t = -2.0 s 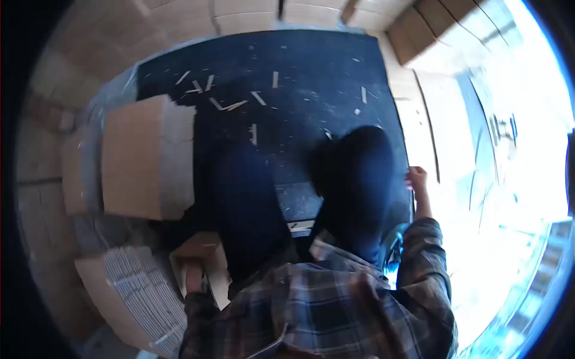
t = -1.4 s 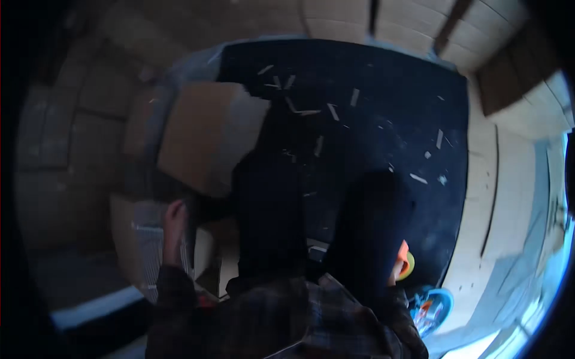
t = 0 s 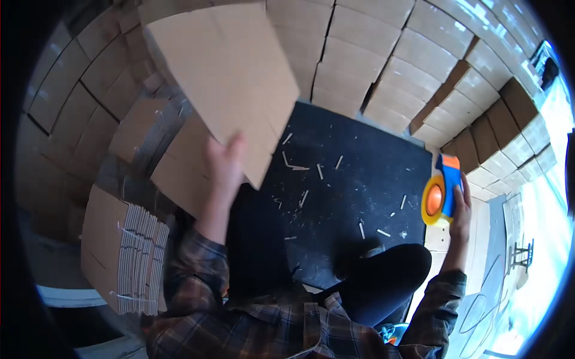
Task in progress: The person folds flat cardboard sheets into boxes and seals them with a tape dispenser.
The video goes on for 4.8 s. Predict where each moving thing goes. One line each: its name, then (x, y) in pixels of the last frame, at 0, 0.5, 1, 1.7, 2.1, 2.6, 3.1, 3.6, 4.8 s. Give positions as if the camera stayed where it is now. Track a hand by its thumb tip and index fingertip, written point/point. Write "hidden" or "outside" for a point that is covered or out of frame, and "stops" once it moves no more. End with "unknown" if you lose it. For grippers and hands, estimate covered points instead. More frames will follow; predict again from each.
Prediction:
blue and orange tape dispenser: (443, 190) (399, 237) (366, 229) (376, 222) (392, 240) (382, 234) (385, 239) (379, 235) (382, 222)
brown cardboard box: (229, 85) (368, 213) (341, 227) (343, 228) (342, 218) (342, 214) (342, 210) (338, 208) (333, 213)
left hand: (240, 137)/(233, 122) (333, 257)/(339, 242) (351, 232)/(345, 215) (343, 228)/(340, 212) (325, 178)/(322, 171) (347, 239)/(345, 223) (343, 231)/(334, 230) (361, 194)/(364, 169) (349, 196)/(346, 200)
right hand: (457, 187)/(459, 176) (396, 213)/(393, 214) (358, 210)/(361, 219) (352, 215)/(358, 219) (369, 232)/(374, 234) (365, 222)/(367, 229) (367, 223)/(370, 232) (361, 221)/(363, 229) (359, 213)/(366, 220)

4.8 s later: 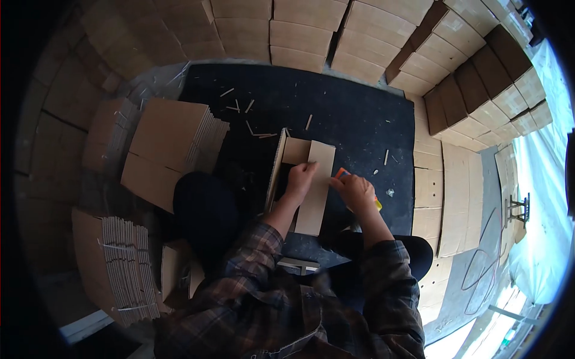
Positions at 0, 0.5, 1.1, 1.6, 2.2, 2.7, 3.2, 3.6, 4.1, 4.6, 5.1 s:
blue and orange tape dispenser: (358, 188) (351, 178) (352, 178) (357, 173) (302, 153) (301, 153) (299, 154) (301, 155) (304, 156) (305, 157) (311, 156)
left hand: (317, 163)/(316, 167) (284, 169)/(280, 151) (305, 178)/(300, 158) (306, 191)/(304, 173) (306, 193)/(303, 178) (259, 152)/(280, 157) (275, 146)/(280, 147) (274, 145)/(276, 146) (278, 155)/(278, 158) (279, 160)/(279, 150) (310, 199)/(306, 175)
right hand: (330, 181)/(341, 187) (322, 172)/(329, 172) (321, 174)/(328, 175) (351, 168)/(361, 158) (304, 145)/(318, 145) (304, 141)/(316, 148) (299, 142)/(313, 146) unknown

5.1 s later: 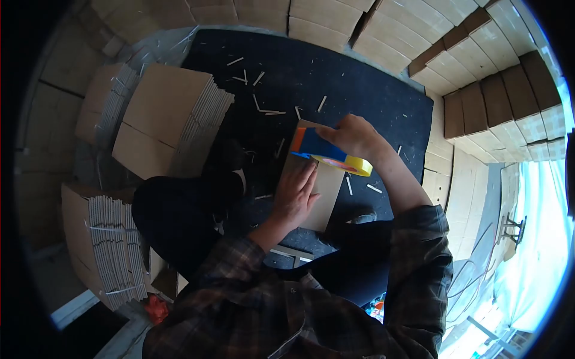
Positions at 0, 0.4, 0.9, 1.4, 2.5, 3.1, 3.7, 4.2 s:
blue and orange tape dispenser: (327, 151) (329, 152) (389, 174) (384, 177) (370, 216) (328, 214) (317, 208) (316, 206)
left hand: (318, 196)/(317, 170) (320, 197)/(320, 169) (321, 198)/(323, 168) (322, 198)/(324, 169) (316, 192)/(328, 188) (276, 179)/(276, 180) (265, 177)/(266, 179) (267, 179)/(269, 176)
right hand: (319, 129)/(339, 138) (312, 141)/(334, 143) (395, 173)/(396, 172) (386, 174)/(391, 175) (385, 221)/(385, 210) (333, 216)/(343, 212) (308, 203)/(332, 207) (309, 197)/(334, 201)

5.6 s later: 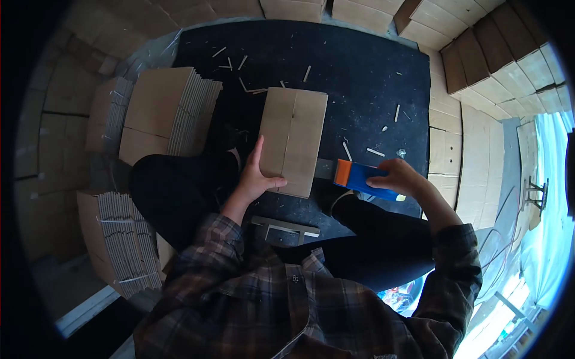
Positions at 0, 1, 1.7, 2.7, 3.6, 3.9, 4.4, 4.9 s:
blue and orange tape dispenser: (367, 180) (347, 170) (365, 107) (341, 136) (287, 119) (291, 119) (283, 119) (284, 119)
brown cardboard box: (291, 141) (292, 141) (297, 142) (301, 129) stops
left hand: (285, 183)/(263, 136) (273, 163)/(268, 159) (254, 150)/(259, 157) (275, 112)/(299, 121) (241, 109)/(247, 113) (226, 111)/(231, 115) (233, 115)/(239, 119) (259, 124)/(262, 124)
right hand: (366, 183)/(376, 176) (323, 158)/(331, 157) (350, 106)/(366, 103) (355, 132)/(361, 131) (281, 111)/(305, 117) (280, 109)/(309, 113) (271, 110)/(299, 114) (272, 110)/(299, 112)

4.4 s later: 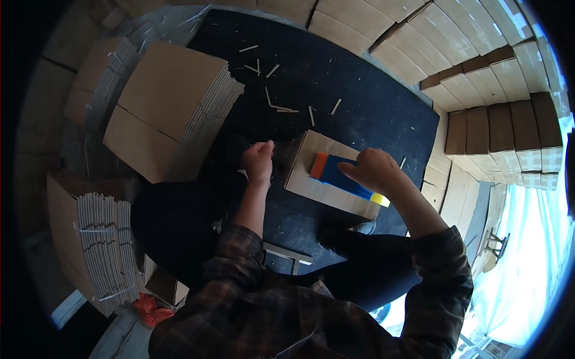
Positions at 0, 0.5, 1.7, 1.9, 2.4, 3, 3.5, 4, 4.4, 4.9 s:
blue and orange tape dispenser: (347, 178) (345, 177) (412, 207) (407, 205) (415, 208) (399, 202) (400, 197) (406, 210) (411, 212) (451, 203)
brown cardboard box: (334, 175) (334, 175) (362, 185) (365, 185) hidden hidden (362, 181) (353, 180) (348, 181) (431, 149)
left hand: (269, 141)/(273, 145) (286, 152)/(284, 150) (321, 196)/(319, 155) (328, 198)/(325, 157) unknown
right hand: (340, 167)/(360, 176) (338, 164)/(359, 173) (413, 207)/(416, 200) (408, 204)/(412, 198) (419, 208)/(419, 203) (400, 200)/(404, 198) (379, 194)/(380, 185) (388, 199)/(390, 199) (380, 202)/(382, 198) (440, 190)/(446, 182)

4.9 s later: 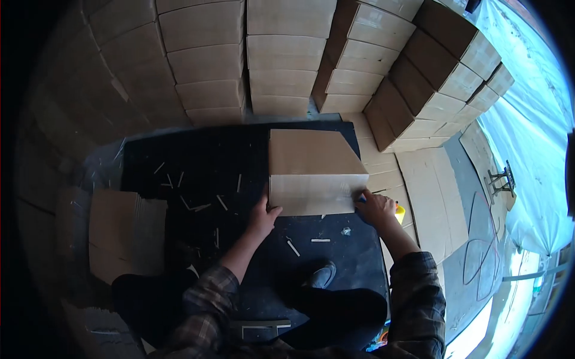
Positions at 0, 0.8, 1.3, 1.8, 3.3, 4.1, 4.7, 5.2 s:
blue and orange tape dispenser: (381, 207) (388, 175) (371, 160) (358, 193) (286, 265) (285, 265) (287, 266) (319, 266)
brown cardboard box: (315, 174) (355, 128) stops
brown cardboard box: (112, 234) (112, 234) (112, 234) (112, 234) (100, 225) (266, 237) (260, 243) (256, 247)
left hand: (281, 208)/(269, 188) (345, 152)/(323, 141) (350, 141)/(339, 127) (302, 175)/(300, 165) (80, 245)/(82, 241) (241, 289)/(236, 272) (249, 267)/(248, 250) (233, 263)/(230, 256)
right hand: (357, 204)/(364, 191) (381, 166)/(390, 155) (368, 153)/(378, 143) (359, 183)/(362, 183) (278, 257)/(283, 237) (268, 250)/(273, 246) (252, 243)/(267, 245) (267, 257)/(276, 252)

